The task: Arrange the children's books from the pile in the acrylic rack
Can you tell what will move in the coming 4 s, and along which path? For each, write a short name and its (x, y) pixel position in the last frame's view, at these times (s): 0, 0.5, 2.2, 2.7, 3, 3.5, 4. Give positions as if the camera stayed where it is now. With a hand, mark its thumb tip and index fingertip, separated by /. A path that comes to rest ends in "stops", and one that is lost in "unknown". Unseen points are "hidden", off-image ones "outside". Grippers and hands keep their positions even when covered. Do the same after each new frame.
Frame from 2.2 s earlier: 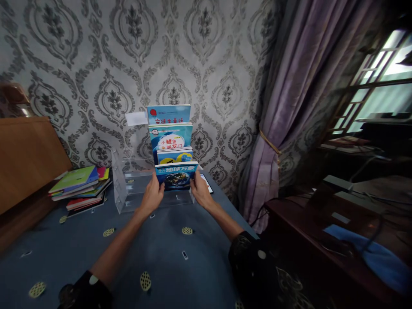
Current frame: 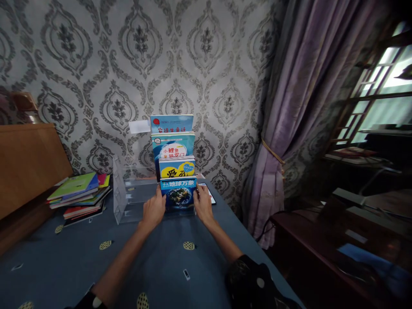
green book with illustrated girl cover: (73, 185) (73, 185) (73, 185) (72, 183) (70, 182) (68, 191) (72, 245)
left hand: (163, 196)/(159, 186) (164, 200)/(158, 189) (87, 186)/(82, 184) (88, 187)/(84, 188) (75, 189)/(79, 188) (68, 204)/(73, 193) (66, 266)/(79, 248)
right hand: (195, 191)/(192, 182) (195, 194)/(191, 188) (153, 259)/(144, 250) unknown

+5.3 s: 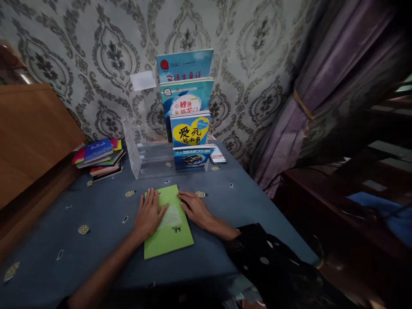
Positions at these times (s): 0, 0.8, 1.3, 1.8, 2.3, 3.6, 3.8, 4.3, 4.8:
left hand: (165, 205)/(157, 192) (181, 204)/(181, 189) (181, 203)/(182, 189) (179, 205)/(184, 194) (182, 217)/(190, 206) (181, 241)/(193, 223) (171, 221)/(177, 204) (149, 201)/(152, 191) (146, 198)/(150, 188)
right hand: (181, 203)/(175, 197) (183, 202)/(175, 199) (183, 200)/(175, 197) (189, 194)/(181, 192) (184, 197)/(176, 194) (183, 197)/(175, 195) (182, 196)/(175, 194) (173, 204)/(166, 198) (148, 219)/(139, 215)

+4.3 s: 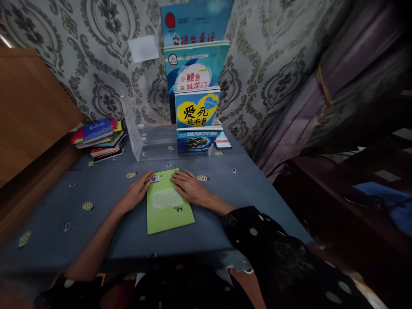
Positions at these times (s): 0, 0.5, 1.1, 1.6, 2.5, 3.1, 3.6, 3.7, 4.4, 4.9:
green book with illustrated girl cover: (169, 200) (169, 200) (169, 200) (169, 200) (169, 200) (171, 217) (177, 268) (178, 276) (167, 209) (167, 208)
left hand: (150, 183)/(153, 173) (148, 179)/(151, 171) (149, 181)/(153, 174) (150, 181)/(154, 174) (150, 181)/(154, 175) (151, 198)/(157, 187) (148, 254)/(156, 223) (144, 268)/(157, 235) (151, 218)/(151, 214) (150, 207)/(151, 197)
right hand: (175, 186)/(168, 180) (150, 200)/(141, 195) (150, 242)/(139, 236) (162, 245)/(150, 228) (171, 189)/(165, 178) (174, 199)/(168, 183) (197, 242)/(180, 222) (208, 248)/(185, 232) (191, 216)/(185, 212) (188, 215)/(182, 208)

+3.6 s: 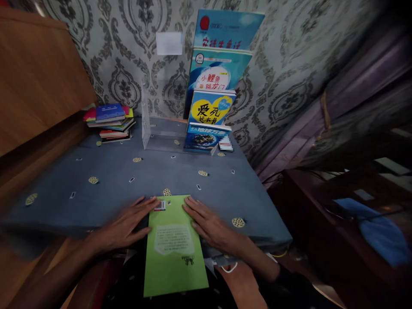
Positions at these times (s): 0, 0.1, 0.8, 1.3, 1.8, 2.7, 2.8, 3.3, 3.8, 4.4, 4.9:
green book with illustrated girl cover: (173, 242) (174, 247) (170, 192) stops
left hand: (149, 227)/(160, 202) (144, 237)/(160, 211) (156, 197)/(154, 195) (154, 188)/(155, 180) (163, 178)/(164, 168) (183, 182)/(190, 175) (184, 188)/(191, 179) (179, 224)/(194, 218) (161, 235)/(177, 228) (162, 205)/(170, 188) (162, 180)/(164, 168)
right hand: (193, 224)/(181, 205) (203, 231)/(185, 213) (191, 201)/(186, 198) (189, 201)/(184, 194) (186, 205)/(181, 193) (186, 205)/(184, 186) (186, 205)/(187, 183) (191, 199)/(187, 184) (156, 238)/(151, 207) (169, 195)/(169, 178) (172, 185)/(178, 171)

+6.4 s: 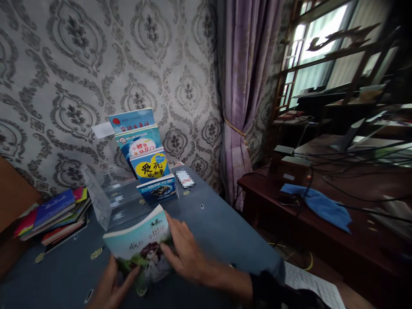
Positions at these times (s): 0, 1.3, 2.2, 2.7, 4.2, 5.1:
green book with illustrated girl cover: (143, 251) (157, 185) stops
dark blue notice booklet: (55, 208) (55, 208) (55, 208) (55, 208) (54, 208) (96, 285)
left hand: (133, 265)/(127, 251) (146, 189)/(144, 189) (144, 191)/(143, 192) (137, 197)/(137, 191) (47, 225)/(57, 218) outside
right hand: (163, 247)/(162, 212) (173, 182)/(169, 174) (173, 183)/(169, 177) (174, 186)/(171, 182) (166, 225)/(163, 221) (163, 227)/(159, 227)

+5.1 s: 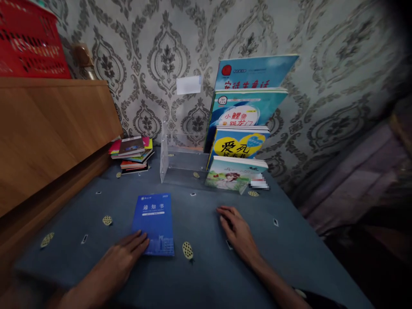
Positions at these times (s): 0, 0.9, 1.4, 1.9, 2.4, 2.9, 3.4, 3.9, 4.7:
dark blue notice booklet: (154, 223) (197, 254) stops
left hand: (129, 254)/(152, 242) (182, 281)/(195, 258) (183, 231)/(183, 213) (201, 226)/(206, 215) (204, 225)/(209, 216) (205, 230)/(214, 226) (206, 256)/(219, 253) (202, 307)/outside (157, 296)/(178, 290)
right hand: (221, 216)/(214, 212) (209, 230)/(204, 222) (208, 230)/(203, 221) (208, 230)/(203, 222) (208, 231)/(204, 221) (211, 231)/(204, 213) (210, 228)/(203, 214) (205, 235)/(203, 214) (204, 235)/(202, 217)

